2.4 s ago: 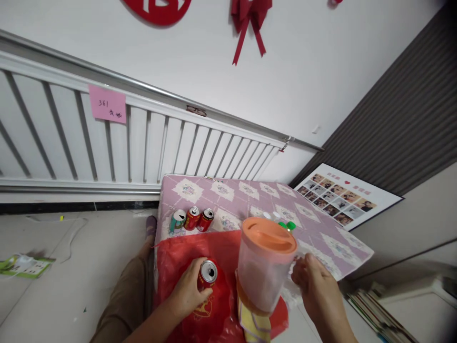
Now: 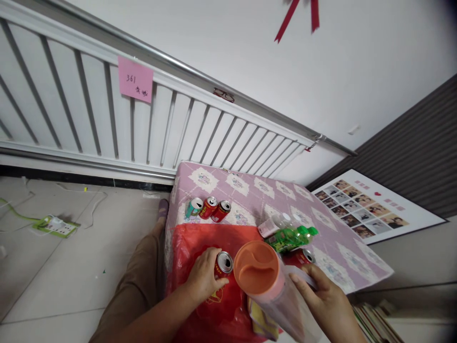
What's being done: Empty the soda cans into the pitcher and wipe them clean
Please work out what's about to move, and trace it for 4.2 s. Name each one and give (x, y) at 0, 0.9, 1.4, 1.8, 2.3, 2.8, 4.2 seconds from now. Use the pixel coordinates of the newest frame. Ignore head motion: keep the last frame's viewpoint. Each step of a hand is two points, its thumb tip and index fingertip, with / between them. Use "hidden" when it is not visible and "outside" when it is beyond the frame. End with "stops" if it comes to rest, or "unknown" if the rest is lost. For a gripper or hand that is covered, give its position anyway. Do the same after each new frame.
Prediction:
clear pitcher with orange lid: (275, 293) (270, 288) stops
right hand: (290, 274)/(298, 282) (286, 271)/(293, 278) (283, 269)/(291, 277) (283, 267)/(290, 275) (283, 268)/(290, 275) (282, 265)/(290, 273) (279, 264)/(285, 268)

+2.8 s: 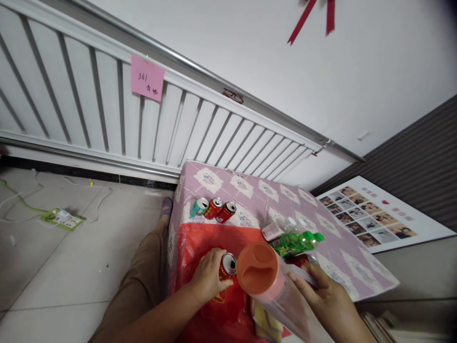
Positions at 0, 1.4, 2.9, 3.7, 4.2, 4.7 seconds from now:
right hand: (290, 271)/(298, 280) (287, 269)/(292, 273) (290, 269)/(295, 270) (290, 268)/(297, 272) stops

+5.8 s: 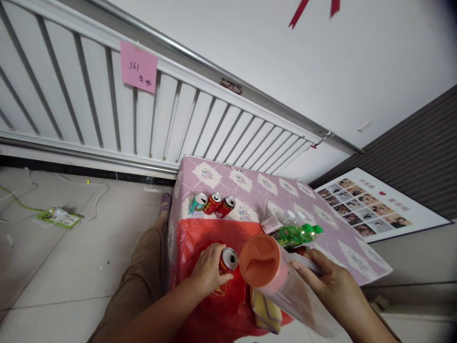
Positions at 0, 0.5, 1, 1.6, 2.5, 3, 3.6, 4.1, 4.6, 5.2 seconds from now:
clear pitcher with orange lid: (283, 287) (283, 286) (284, 286) (284, 286) (276, 283) (284, 263) (260, 215) (252, 223) stops
right hand: (292, 261)/(299, 264) (292, 261)/(300, 265) (292, 261)/(297, 262) (291, 261)/(297, 262) (289, 262)/(294, 267) (325, 249)/(322, 269) (293, 226)/(279, 236) unknown

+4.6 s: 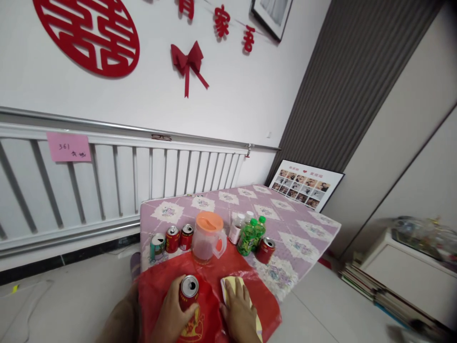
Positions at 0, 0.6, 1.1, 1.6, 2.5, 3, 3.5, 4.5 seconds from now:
red soda can: (189, 293) (187, 293) (187, 295) (186, 294) (184, 293) (183, 292) (182, 292) (179, 292)
yellow cloth with lilac trim: (237, 300) (237, 300) (237, 300) (237, 300) (210, 324) (197, 334) (194, 334) (194, 338)
right hand: (227, 305)/(226, 281) (231, 310)/(226, 282) (232, 312)/(228, 282) (236, 311)/(227, 282) (214, 301)/(221, 275) (199, 310)/(200, 282) (197, 313)/(200, 281) (197, 316)/(197, 284)

